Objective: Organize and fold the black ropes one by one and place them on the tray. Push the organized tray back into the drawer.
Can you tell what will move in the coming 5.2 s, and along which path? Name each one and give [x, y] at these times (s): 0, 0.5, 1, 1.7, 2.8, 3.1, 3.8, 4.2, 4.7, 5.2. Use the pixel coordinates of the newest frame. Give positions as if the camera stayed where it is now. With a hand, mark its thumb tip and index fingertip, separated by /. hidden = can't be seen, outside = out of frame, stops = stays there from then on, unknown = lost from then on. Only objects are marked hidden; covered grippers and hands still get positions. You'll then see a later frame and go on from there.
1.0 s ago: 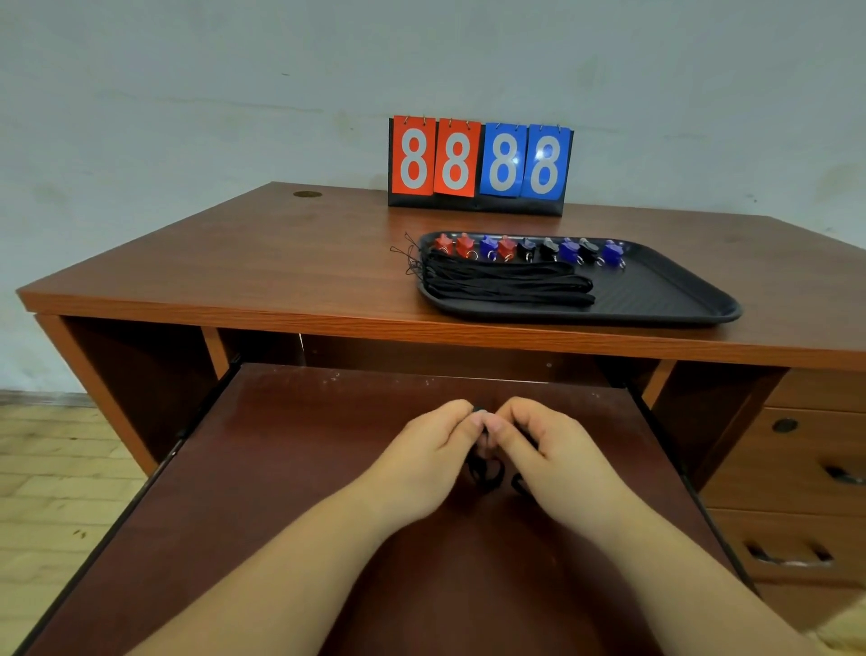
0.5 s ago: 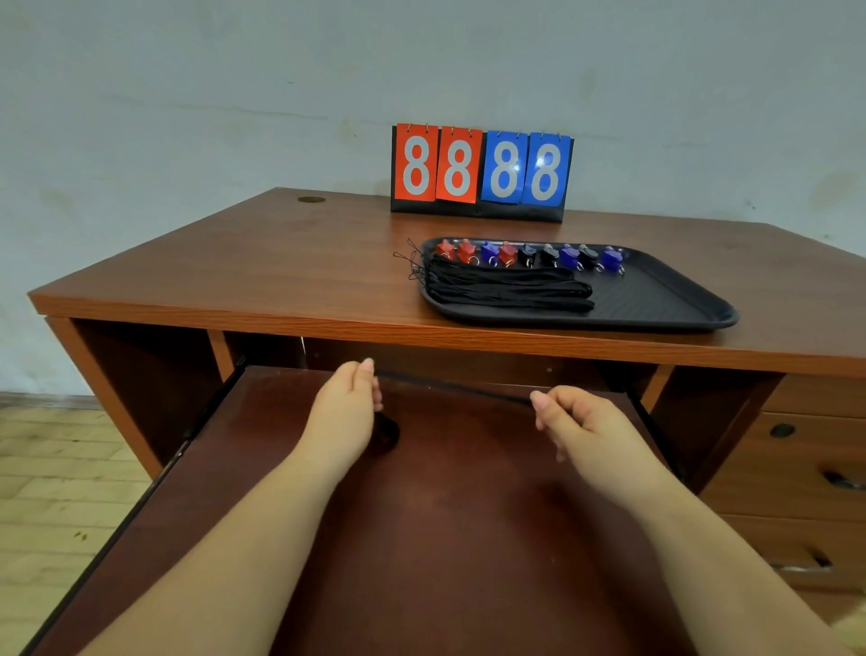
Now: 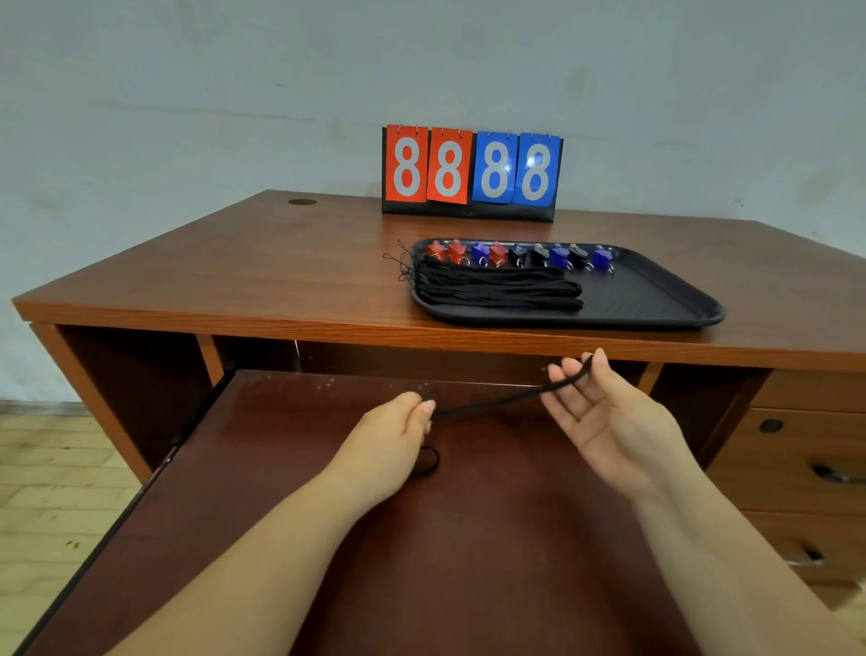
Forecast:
black rope: [480, 407] [479, 482] [475, 522] [462, 528] [477, 367] [502, 288] [502, 309] [506, 311] hidden hidden
left hand: [429, 396]/[423, 432] [448, 392]/[457, 377] [481, 419]/[497, 393] [480, 415]/[485, 410] [393, 350]/[391, 347] [409, 273]/[404, 275] [431, 297]/[422, 293] [440, 292]/[412, 289] [433, 296]/[415, 305] [411, 302]/[404, 304]
right hand: [592, 351]/[571, 351] [518, 384]/[513, 400] [487, 407]/[482, 419] [480, 407]/[462, 446] [564, 374]/[559, 372] [598, 284]/[590, 274] [572, 308]/[582, 305] [600, 294]/[605, 298] [652, 287]/[677, 279] [677, 293]/[675, 300]

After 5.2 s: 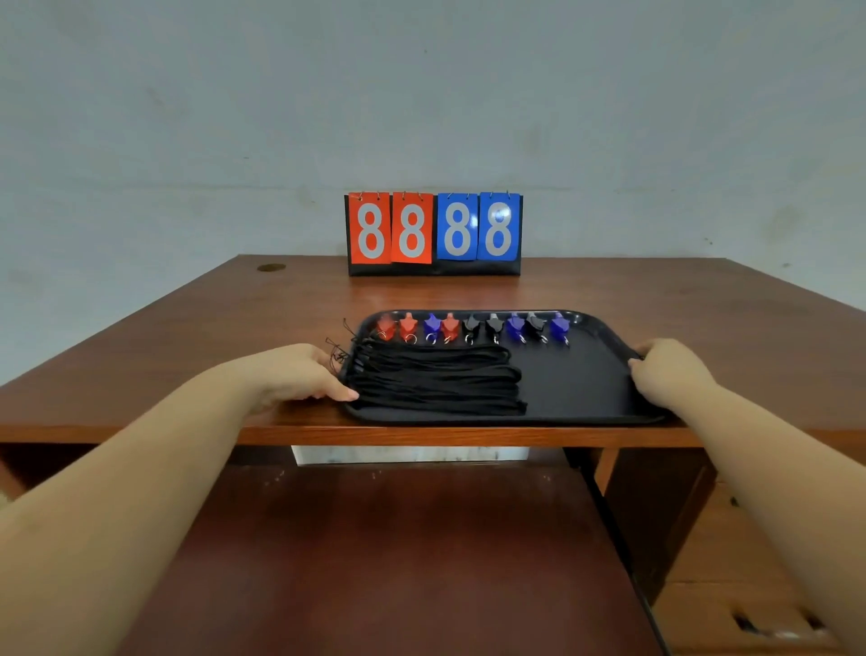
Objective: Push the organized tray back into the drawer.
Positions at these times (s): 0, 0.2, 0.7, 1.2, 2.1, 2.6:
black plastic tray: [498, 369] [481, 375] [422, 471] [391, 623] outside outside
left hand: [355, 395]/[351, 393] [320, 400]/[327, 397] [184, 504]/[194, 505] outside outside outside/[134, 578]
right hand: [633, 361]/[634, 367] [637, 363]/[627, 363] [648, 459]/[632, 437] [684, 597]/[660, 548] outside/[633, 617] [573, 631]/[608, 562]

